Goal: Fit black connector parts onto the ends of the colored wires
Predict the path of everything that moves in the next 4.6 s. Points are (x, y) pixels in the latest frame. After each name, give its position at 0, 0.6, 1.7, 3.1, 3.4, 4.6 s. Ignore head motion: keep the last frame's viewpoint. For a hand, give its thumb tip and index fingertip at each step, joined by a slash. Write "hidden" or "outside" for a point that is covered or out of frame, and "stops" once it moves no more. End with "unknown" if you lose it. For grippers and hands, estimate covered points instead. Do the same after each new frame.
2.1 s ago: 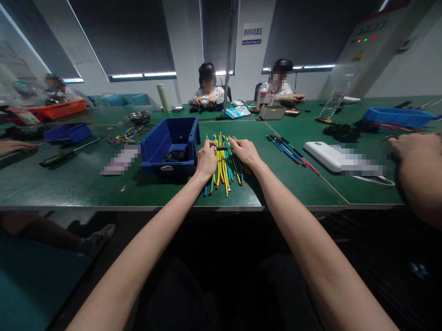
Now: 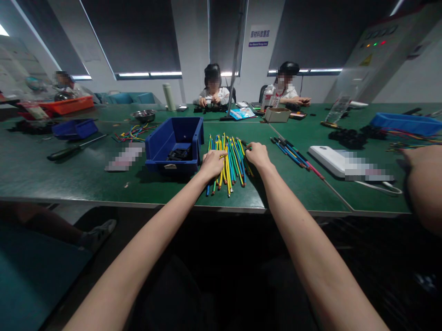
green wire with black connector: (245, 144) (247, 146) (270, 153) (287, 156) (284, 155) hidden
left hand: (223, 158)/(228, 155) (228, 158)/(228, 154) (227, 158)/(228, 154) (226, 157)/(225, 153) (229, 158)/(227, 150) (233, 159)/(229, 150)
right hand: (250, 151)/(247, 148) (254, 148)/(251, 150) (278, 160)/(277, 160) (292, 161)/(295, 160) (289, 160)/(291, 158) (233, 153)/(232, 146)

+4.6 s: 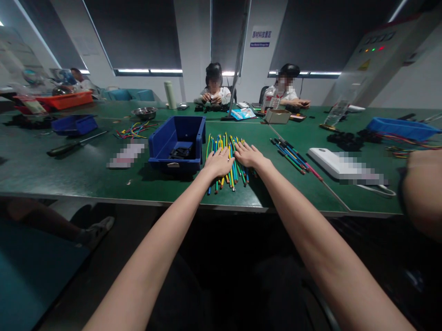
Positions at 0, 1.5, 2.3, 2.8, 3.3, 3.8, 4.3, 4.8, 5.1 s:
left hand: (235, 159)/(231, 150) (224, 162)/(225, 162) (242, 173)/(246, 168) (240, 173)/(247, 167) (239, 174)/(250, 167) (237, 164)/(244, 159) (240, 191)/(236, 170) (240, 191)/(235, 170) (240, 191)/(233, 167)
right hand: (234, 153)/(234, 146) (235, 152)/(240, 145) (240, 154)/(241, 149) (246, 153)/(242, 149) (247, 153)/(243, 148) (240, 148)/(236, 147) (230, 161)/(228, 156) (232, 161)/(230, 154) (230, 160)/(226, 157)

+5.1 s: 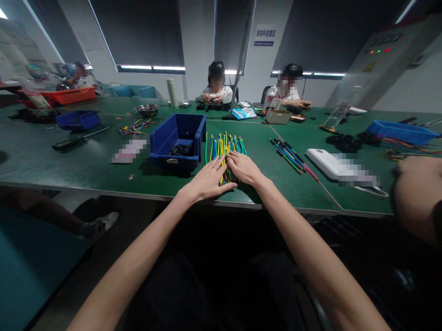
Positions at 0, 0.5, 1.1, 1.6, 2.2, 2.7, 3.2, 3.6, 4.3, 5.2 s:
left hand: (237, 187)/(231, 165) (237, 188)/(229, 164) (237, 188)/(229, 165) (237, 187)/(229, 168) (235, 186)/(230, 172) (228, 172)/(219, 160) (227, 174)/(219, 163) (229, 174)/(222, 164) (228, 171)/(221, 165) (236, 184)/(227, 165)
right hand: (229, 158)/(225, 155) (227, 164)/(224, 157) (222, 160)/(223, 160) (229, 151)/(228, 156) (228, 156)/(227, 149) (220, 152)/(214, 146) (218, 153)/(214, 149) (217, 154)/(214, 148) (221, 149)/(217, 147) (235, 148)/(228, 138)

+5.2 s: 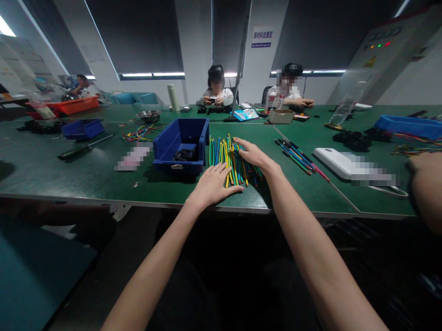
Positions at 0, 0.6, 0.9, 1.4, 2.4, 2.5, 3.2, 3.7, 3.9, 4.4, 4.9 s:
left hand: (244, 189)/(233, 169) (242, 187)/(232, 170) (242, 188)/(233, 170) (243, 187)/(232, 170) (243, 188)/(235, 167) (243, 188)/(237, 170) (242, 185)/(238, 171) (237, 178)/(230, 167) (239, 181)/(230, 168) (242, 184)/(232, 167) (237, 176)/(226, 161)
right hand: (240, 151)/(232, 141) (232, 158)/(230, 150) (233, 156)/(229, 153) (235, 152)/(231, 158) (246, 146)/(242, 144) (242, 152)/(239, 146) (238, 153)/(236, 148) (236, 154)/(236, 145) (235, 155)/(235, 147) (226, 158)/(224, 150) (228, 155)/(228, 147)

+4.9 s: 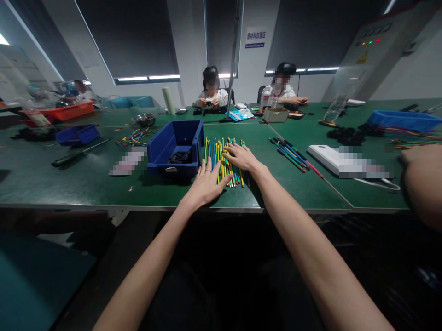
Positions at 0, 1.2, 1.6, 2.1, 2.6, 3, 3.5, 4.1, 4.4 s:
left hand: (231, 177)/(221, 162) (233, 182)/(225, 164) (234, 182)/(224, 164) (236, 185)/(224, 165) (235, 197)/(225, 169) (234, 194)/(222, 171) (232, 193)/(219, 169) (231, 191)/(219, 169) (230, 188)/(220, 169)
right hand: (223, 155)/(223, 148) (223, 159)/(227, 148) (223, 160)/(221, 152) (230, 147)/(226, 143) (224, 151)/(221, 151) (217, 168)/(214, 156) (219, 178)/(213, 157) (219, 176)/(214, 158) (220, 166)/(215, 161)

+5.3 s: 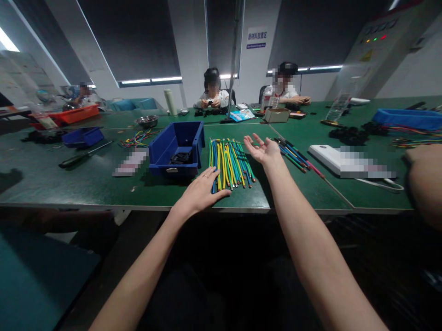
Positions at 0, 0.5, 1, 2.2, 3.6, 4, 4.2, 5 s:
left hand: (230, 192)/(221, 171) (231, 193)/(220, 170) (231, 190)/(221, 169) (227, 160)/(222, 153) (245, 166)/(241, 157) (245, 167)/(241, 156) (245, 168)/(240, 157) (241, 168)/(240, 158)
right hand: (262, 131)/(248, 134) (246, 149)/(246, 145) (228, 155)/(238, 156) (247, 150)/(246, 155) (237, 156)/(245, 159) stops

